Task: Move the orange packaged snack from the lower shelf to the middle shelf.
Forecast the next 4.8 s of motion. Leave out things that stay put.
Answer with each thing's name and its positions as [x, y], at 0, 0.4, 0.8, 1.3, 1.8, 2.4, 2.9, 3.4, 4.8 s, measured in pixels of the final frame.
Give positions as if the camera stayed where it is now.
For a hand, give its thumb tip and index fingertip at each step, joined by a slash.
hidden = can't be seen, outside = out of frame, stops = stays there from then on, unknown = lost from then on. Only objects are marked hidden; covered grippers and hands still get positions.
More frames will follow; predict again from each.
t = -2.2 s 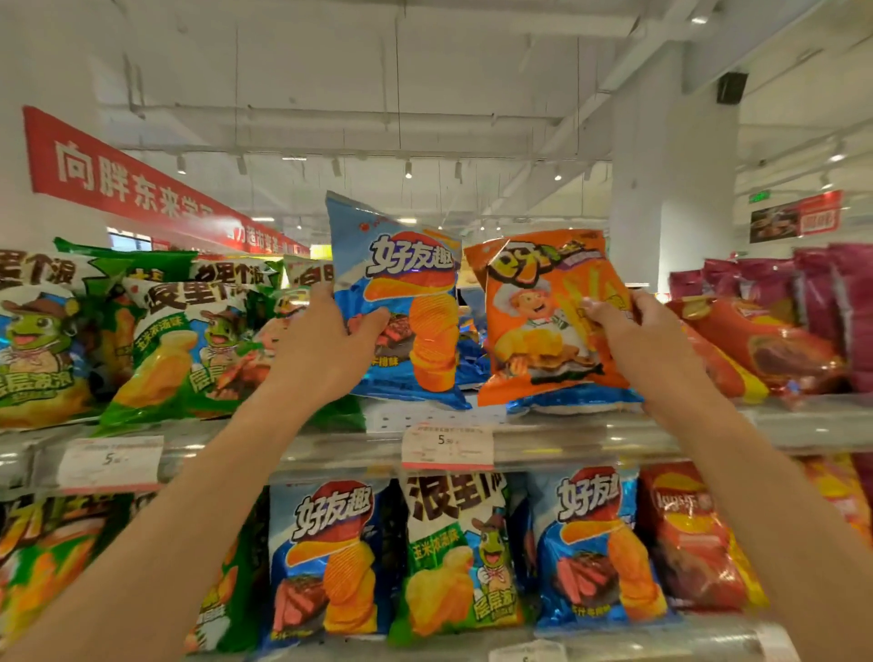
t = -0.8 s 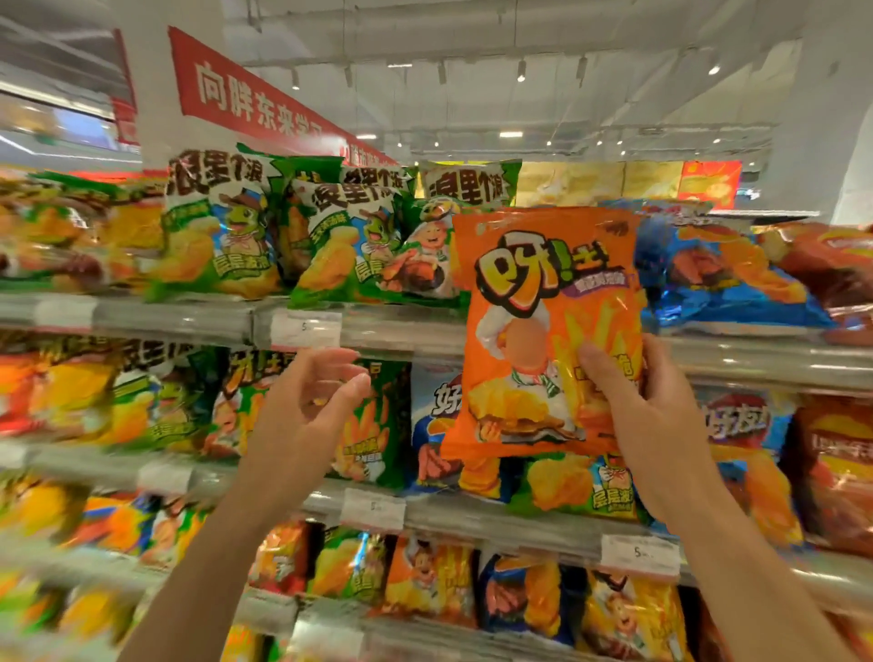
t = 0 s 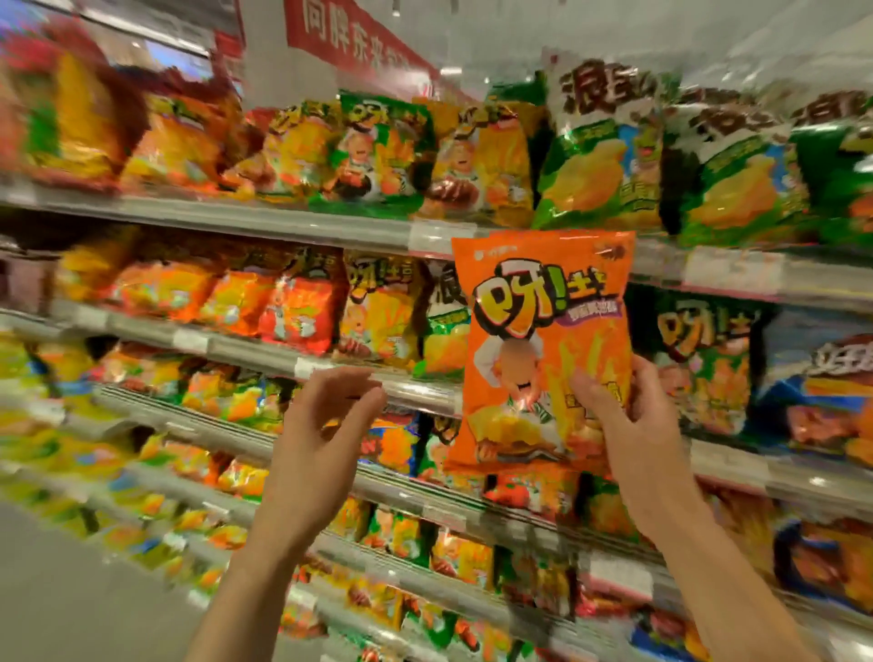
orange potato snack bag: [543, 348] [372, 296] [250, 250] [210, 226] [192, 134] [213, 143] [216, 152] stops
left hand: [382, 394]/[378, 379] [229, 341]/[232, 331] [138, 277]/[143, 269] [127, 227]/[123, 218] [146, 165]/[149, 144] [147, 165]/[153, 146] [146, 166]/[151, 147] [120, 157]/[122, 139] [329, 250]/[332, 242]
right hand: [586, 375]/[599, 344] [384, 312]/[404, 291] [255, 263]/[282, 247] [195, 234]/[226, 219] [176, 126]/[213, 117] [187, 140]/[221, 119] [187, 150]/[227, 133] [185, 147]/[207, 136] [509, 281]/[508, 275]

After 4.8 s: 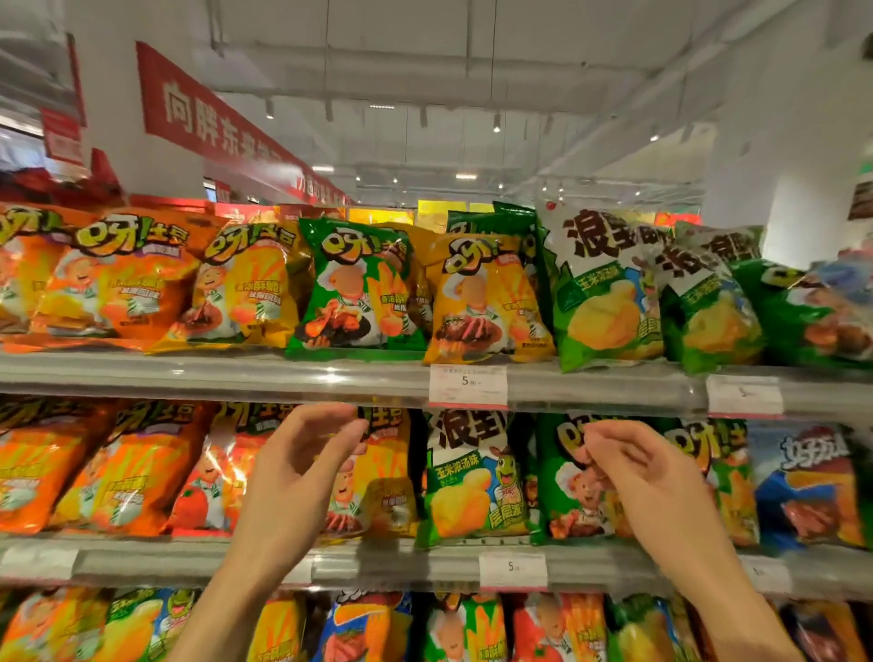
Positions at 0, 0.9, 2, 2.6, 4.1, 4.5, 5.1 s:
yellow potato snack bag: [484, 298] [487, 299] [443, 254] [271, 250] [369, 285] [361, 285] [361, 285]
green potato snack bag with chef: [357, 289] [357, 289] [357, 289] [382, 287] [472, 294] stops
left hand: [359, 429]/[360, 415] [475, 295]/[453, 273] [445, 259]/[391, 213] [246, 255]/[186, 203] [346, 289]/[328, 268] [369, 405]/[367, 391] [627, 454]/[624, 444]
right hand: [589, 442]/[582, 433] [568, 307]/[595, 260] [535, 280]/[535, 263] [377, 278]/[410, 291] [500, 301]/[514, 280] [569, 418]/[570, 407] [779, 470]/[771, 464]

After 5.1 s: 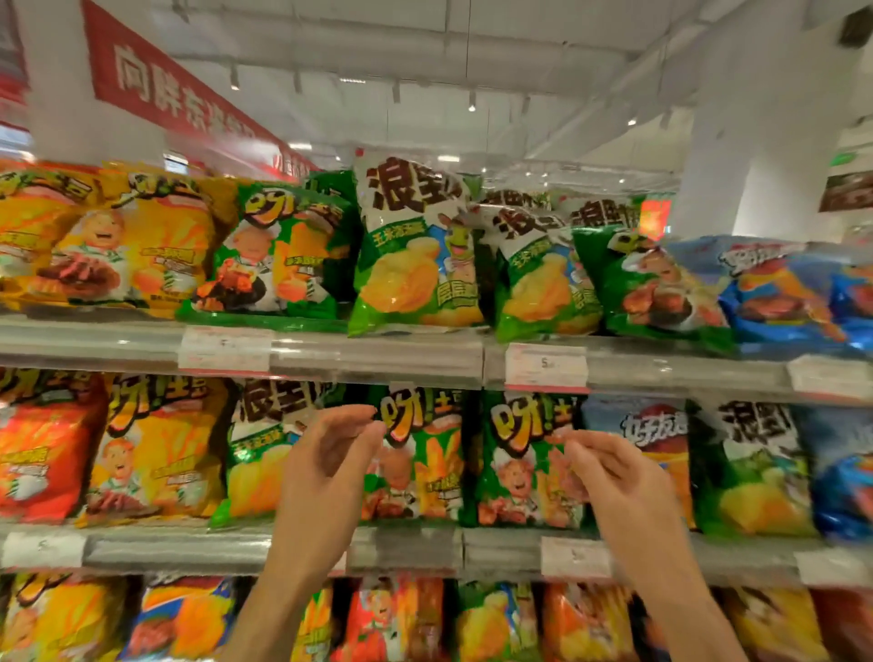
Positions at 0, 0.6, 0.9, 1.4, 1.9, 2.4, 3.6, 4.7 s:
green potato snack bag with chef: [657, 289] [657, 289] [657, 289] [648, 267] [644, 214] [477, 208] [355, 175] [437, 252]
green and white corn snack bag: [413, 246] [413, 246] [413, 246] [413, 246] [413, 246] [413, 246] [502, 188] [627, 267]
left hand: [378, 427]/[378, 415] [507, 328]/[503, 320] [532, 266]/[519, 243] [465, 268]/[455, 239] [468, 238]/[465, 222] [461, 164]/[453, 200] [357, 182]/[302, 173] [454, 260]/[392, 213]
right hand: [569, 447]/[563, 440] [697, 348]/[692, 345] [673, 263]/[702, 256] [661, 255]/[697, 249] [666, 209]/[690, 196] [562, 169]/[534, 155] [531, 169]/[535, 185] [639, 272]/[665, 243]

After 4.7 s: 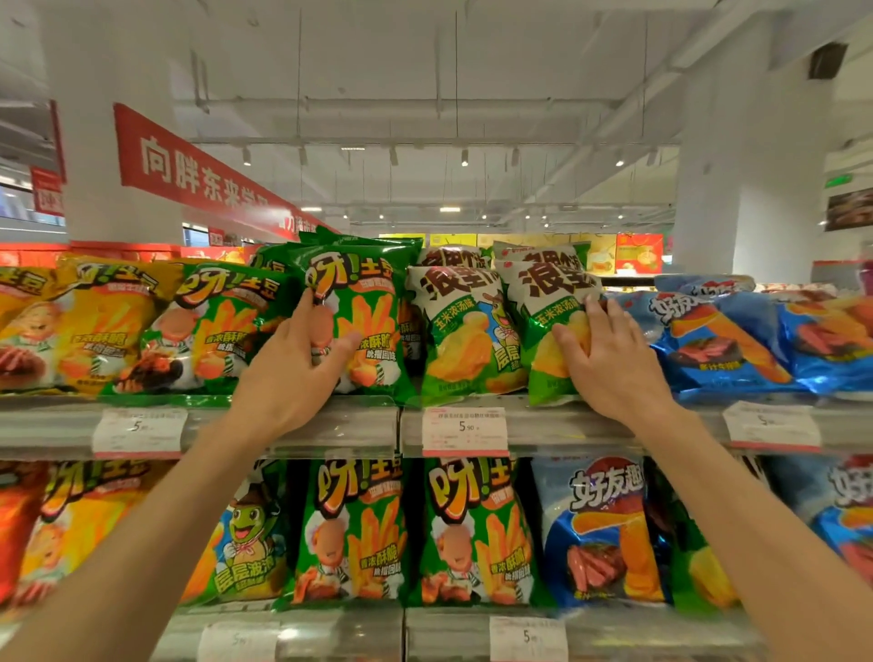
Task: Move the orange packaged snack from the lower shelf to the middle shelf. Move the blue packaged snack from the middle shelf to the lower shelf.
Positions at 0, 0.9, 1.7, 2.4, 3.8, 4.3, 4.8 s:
green and white corn snack bag: [552, 321] [574, 326] stops
green and white corn snack bag: [709, 546] [709, 546] [709, 546] [855, 527] [752, 587] [608, 570] [635, 525]
blue chip bag: [600, 532] [600, 532] [600, 532] [600, 532] [600, 532] [617, 519] [726, 523]
left hand: [357, 330]/[308, 286] [430, 583]/[430, 559] [677, 609]/[675, 594] [746, 539]/[673, 491] [645, 588]/[591, 550] [562, 564]/[496, 531] [593, 504]/[542, 481]
right hand: [558, 326]/[589, 294] [645, 592]/[633, 582] outside/[857, 627] [872, 554]/[858, 519] [736, 564]/[688, 545] [625, 527]/[633, 501] [750, 520]/[754, 497]

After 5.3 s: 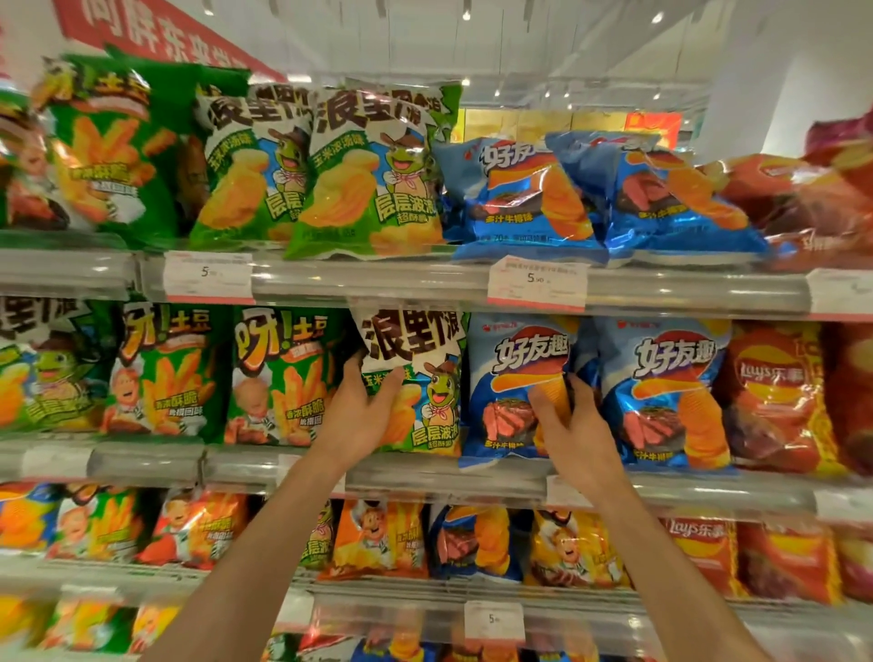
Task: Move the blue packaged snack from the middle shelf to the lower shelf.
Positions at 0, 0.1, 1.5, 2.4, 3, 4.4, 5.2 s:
green potato snack bag with chef: [284, 378] [284, 378] [284, 378] [275, 373] [252, 399] outside outside
green and white corn snack bag: [48, 369] [48, 369] [48, 369] [48, 369] [48, 369] [25, 363] [15, 368]
left hand: [398, 366]/[365, 346] [396, 367]/[358, 346] [151, 447]/[156, 438] [229, 368]/[218, 326] [190, 399]/[203, 363] outside outside
right hand: [535, 388]/[563, 371] [535, 396]/[565, 374] [328, 506]/[316, 503] [283, 361]/[311, 354] [243, 393]/[276, 387] outside/[60, 349] outside/[72, 328]

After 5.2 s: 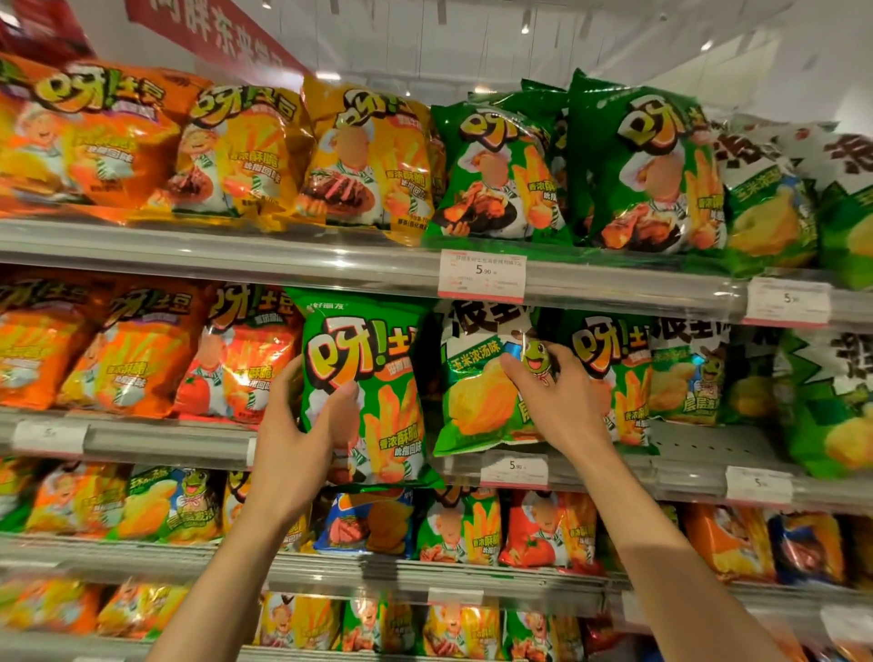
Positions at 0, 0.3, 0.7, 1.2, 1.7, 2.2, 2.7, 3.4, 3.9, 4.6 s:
green potato snack bag with chef: [366, 389] [389, 391] [471, 381] [478, 370] [476, 373] [486, 369] stops
green and white corn snack bag: [494, 375] [547, 404] [652, 418] [741, 399] [712, 389] [730, 389] [719, 389] hidden hidden hidden
left hand: [344, 386]/[311, 350] [366, 387]/[336, 357] [462, 366]/[438, 341] [471, 349]/[427, 333] [478, 358]/[450, 355] [476, 360]/[438, 336] [410, 444]/[410, 436] [255, 498]/[253, 491] [93, 474]/[98, 466] [106, 400]/[110, 392]
right hand: [506, 353]/[540, 339] [560, 389]/[582, 363] [676, 418]/[694, 392] [758, 391]/[769, 380] [725, 387]/[741, 368] [738, 416]/[766, 400] [572, 507]/[559, 495] [409, 495]/[400, 497] [299, 497]/[289, 492] [281, 412]/[282, 409]

